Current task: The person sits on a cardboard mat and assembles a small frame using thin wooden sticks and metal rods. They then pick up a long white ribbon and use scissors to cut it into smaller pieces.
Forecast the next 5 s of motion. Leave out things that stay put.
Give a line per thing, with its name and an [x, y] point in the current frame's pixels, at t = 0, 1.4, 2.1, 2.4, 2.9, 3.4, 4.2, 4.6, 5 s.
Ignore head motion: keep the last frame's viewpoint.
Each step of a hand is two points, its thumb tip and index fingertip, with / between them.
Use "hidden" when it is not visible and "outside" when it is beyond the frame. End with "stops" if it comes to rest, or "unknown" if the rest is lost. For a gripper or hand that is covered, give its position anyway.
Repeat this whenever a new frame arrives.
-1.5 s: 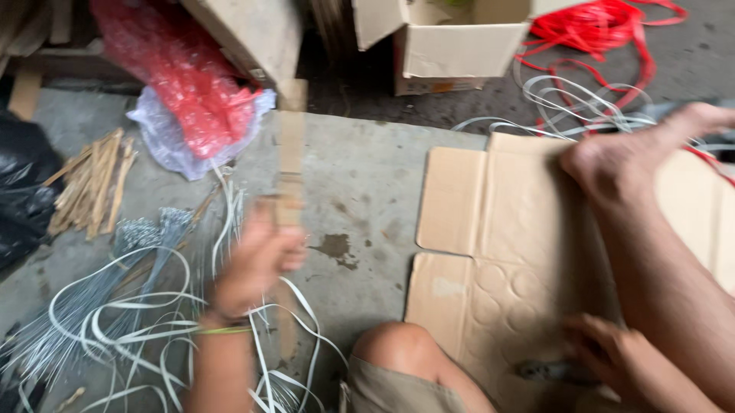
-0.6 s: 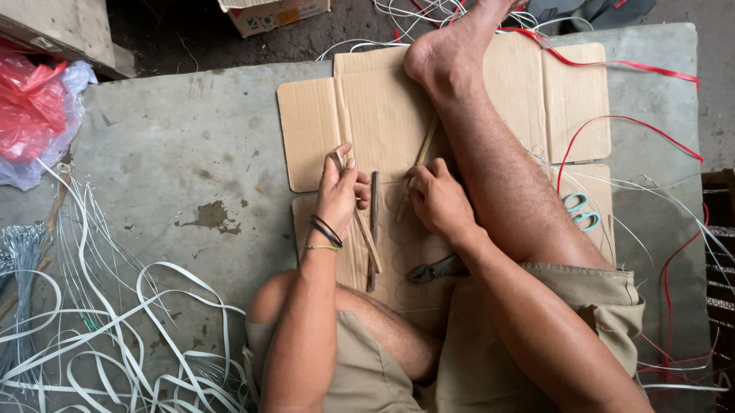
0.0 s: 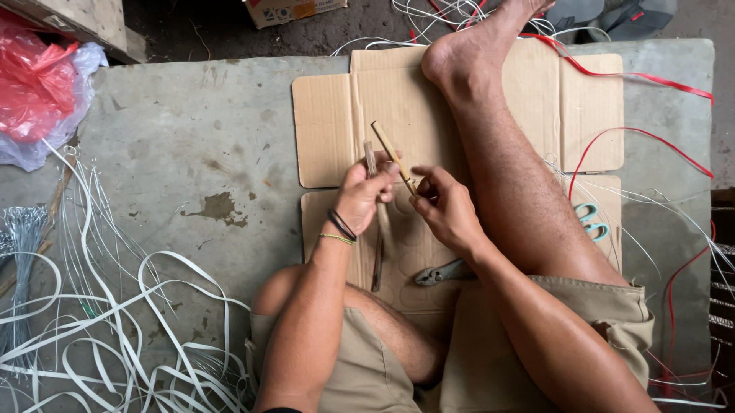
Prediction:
flat yellowish bamboo strip: [379, 200] [337, 160] stops
thin tan bamboo stick: [396, 162] [363, 145] [372, 105] [430, 130] [429, 134] [428, 137] [433, 128] [417, 127] [423, 138]
metal pliers with dark handles: [442, 273] [416, 266] [429, 195] [439, 172] [434, 172] stops
left hand: [391, 167]/[394, 160] [345, 198]/[365, 169] [358, 144]/[355, 128] [400, 165]/[398, 151] [401, 168]/[399, 155] [397, 168]/[398, 156] [402, 173]/[411, 175] [398, 170]/[401, 170] [404, 176]/[401, 174]
right hand: [414, 197]/[417, 171] [447, 263]/[442, 252] [435, 221]/[439, 215] [448, 196]/[451, 173] [447, 188]/[450, 173] [451, 190]/[451, 190] [425, 197]/[430, 198] [431, 197]/[437, 195] [446, 194]/[449, 189]

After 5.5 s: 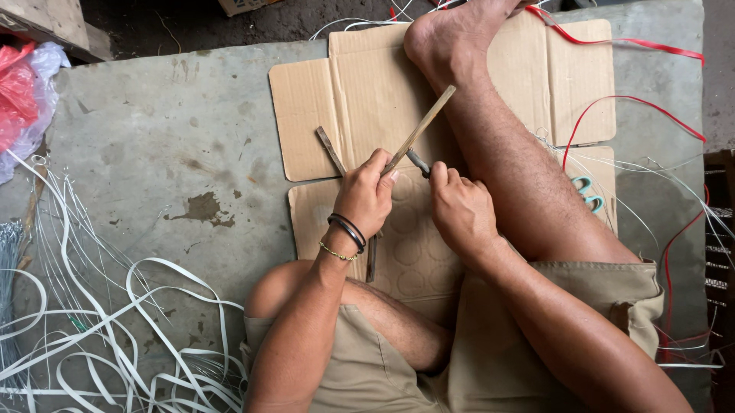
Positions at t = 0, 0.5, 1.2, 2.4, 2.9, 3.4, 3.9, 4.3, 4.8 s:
flat yellowish bamboo strip: [339, 166] [339, 166] [358, 166] [372, 151] stops
thin tan bamboo stick: [417, 132] [451, 138] [303, 127] [321, 177] [321, 176] [316, 172] [316, 168] [323, 187] [322, 180]
metal pliers with dark handles: [423, 166] [435, 161] [413, 209] stops
left hand: [395, 169]/[389, 164] [408, 172]/[409, 174] [309, 129]/[312, 127] [320, 139]/[324, 134] [311, 135]/[320, 127] [323, 135]/[321, 125] [326, 137]/[323, 124] [339, 146]/[336, 139] [340, 145]/[335, 136]
right hand: [443, 184]/[443, 183] [427, 188]/[434, 180] [393, 214]/[393, 196] [434, 179]/[424, 181] stops

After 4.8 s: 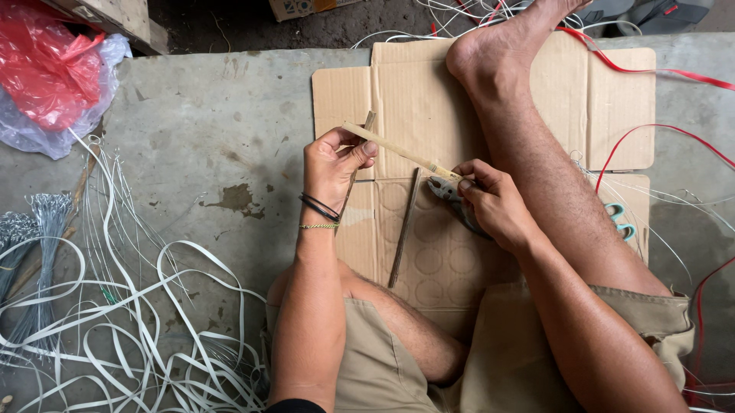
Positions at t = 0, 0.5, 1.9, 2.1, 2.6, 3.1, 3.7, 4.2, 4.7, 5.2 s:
flat yellowish bamboo strip: [403, 151] [402, 153] [383, 101] [385, 99] [411, 123] [414, 128] [413, 128] [415, 129] [420, 130] [421, 129]
thin tan bamboo stick: [354, 174] [353, 175] [358, 165] [362, 165] [379, 182] [386, 181] [387, 179] [389, 179] [395, 182] [396, 183]
dark grey-brown stick: [404, 227] [404, 227] [407, 223] [415, 223] [444, 173] [445, 169] stops
left hand: [375, 142]/[370, 134] [373, 142]/[369, 130] [333, 125]/[332, 127] [335, 125]/[333, 128] [359, 140]/[358, 141] [362, 141]/[361, 140] [361, 140]/[360, 144] [363, 143]/[363, 145] stops
right hand: [459, 182]/[449, 182] [461, 185]/[450, 183] [414, 240]/[411, 220] [418, 230]/[423, 217] [440, 189]/[440, 164] [438, 187]/[438, 163] [442, 182]/[442, 160] stops

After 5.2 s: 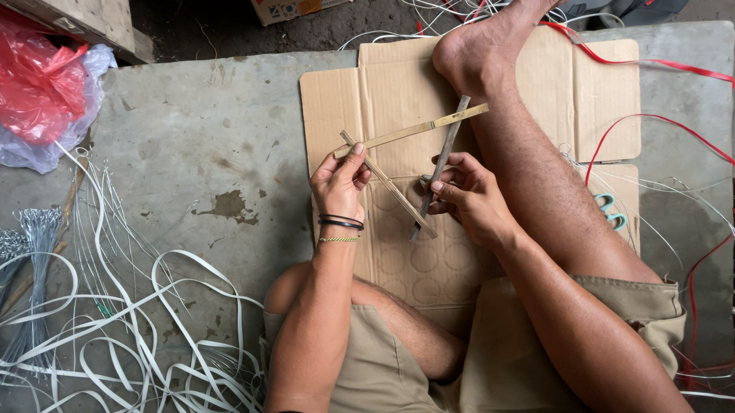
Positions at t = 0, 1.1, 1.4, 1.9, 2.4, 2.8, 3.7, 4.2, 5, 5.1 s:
flat yellowish bamboo strip: [411, 130] [407, 127] [405, 129] [402, 131] [399, 129] [394, 129] [399, 130] [396, 138] [391, 145] [391, 144]
thin tan bamboo stick: [388, 185] [386, 183] [382, 183] [379, 184] [378, 182] [376, 180] [382, 181] [377, 186] [366, 189] [366, 188]
dark grey-brown stick: [440, 168] [436, 166] [432, 169] [432, 170] [434, 170] [432, 170] [436, 167] [426, 178] [413, 187] [413, 187]
left hand: [358, 146]/[358, 149] [357, 143]/[355, 148] [356, 144]/[354, 148] [353, 143]/[352, 150] [348, 142]/[347, 148] [345, 141]/[343, 146] [350, 144]/[347, 148] [350, 145]/[345, 150] stops
right hand: [435, 182]/[433, 162] [428, 191]/[429, 163] [421, 209]/[430, 165] [426, 194]/[429, 169] [428, 194]/[431, 167] [428, 192]/[429, 167] [429, 188]/[432, 163] [421, 196]/[423, 175] [409, 207]/[412, 188] [408, 207]/[411, 188]

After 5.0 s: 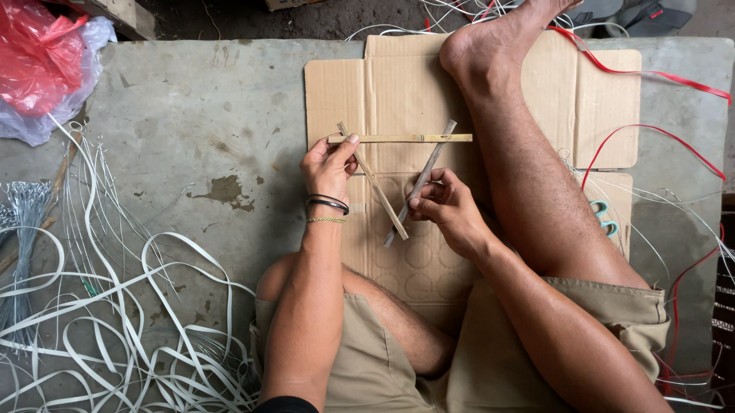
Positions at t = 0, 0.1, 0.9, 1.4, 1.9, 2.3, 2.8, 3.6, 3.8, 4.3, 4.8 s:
flat yellowish bamboo strip: [400, 139] [400, 138] [400, 139] [397, 144] [386, 148] [387, 153] [377, 149] [396, 149] [397, 150] [382, 147] [385, 145]
thin tan bamboo stick: [373, 181] [373, 181] [374, 181] [372, 186] [362, 190] [363, 195] [369, 191] [369, 191] [376, 193] [349, 165] [379, 198]
dark grey-brown stick: [420, 182] [420, 183] [424, 182] [419, 188] [408, 195] stops
left hand: [355, 137]/[349, 139] [355, 136]/[349, 139] [355, 138]/[349, 141] [355, 140]/[350, 144] [345, 146]/[339, 148] [346, 151]/[337, 153] [346, 151]/[318, 146] [364, 162]/[316, 130] [366, 163]/[313, 123] [344, 161]/[304, 121] [352, 160]/[321, 134]
right hand: [414, 202]/[418, 184] [413, 203]/[417, 184] [417, 201]/[421, 183] [413, 206]/[419, 187] [402, 209]/[416, 188] [409, 211]/[421, 189] [414, 208]/[424, 186] [448, 164]/[450, 139] [448, 159]/[444, 147] [439, 154]/[435, 151] [442, 155]/[443, 141]

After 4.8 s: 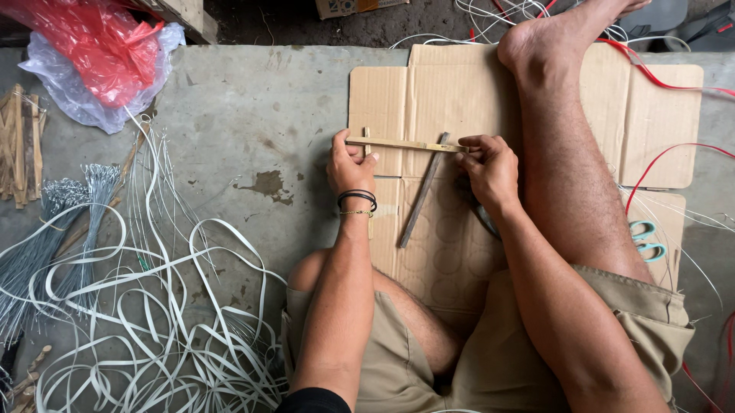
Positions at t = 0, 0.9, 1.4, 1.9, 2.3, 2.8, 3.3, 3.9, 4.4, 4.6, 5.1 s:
flat yellowish bamboo strip: [405, 145] [402, 143] [398, 144] [396, 143] [390, 143] [401, 144] [403, 142] [397, 133] stops
left hand: [375, 158]/[348, 134] [373, 159]/[338, 132] [371, 158]/[335, 131] [366, 147]/[336, 122] [363, 141]/[331, 114] [368, 151]/[345, 124] [369, 156]/[342, 128] [360, 150]/[349, 137] [402, 164]/[397, 146] [400, 160]/[398, 151] [408, 192]/[403, 197]
right hand: [457, 155]/[459, 143] [459, 154]/[461, 138] [458, 155]/[460, 143] [452, 158]/[452, 151] [450, 156]/[446, 163] [462, 159]/[464, 150] [461, 159]/[466, 143] [460, 162]/[460, 151] [435, 209]/[436, 189] [438, 214]/[436, 190] [430, 223]/[429, 203]

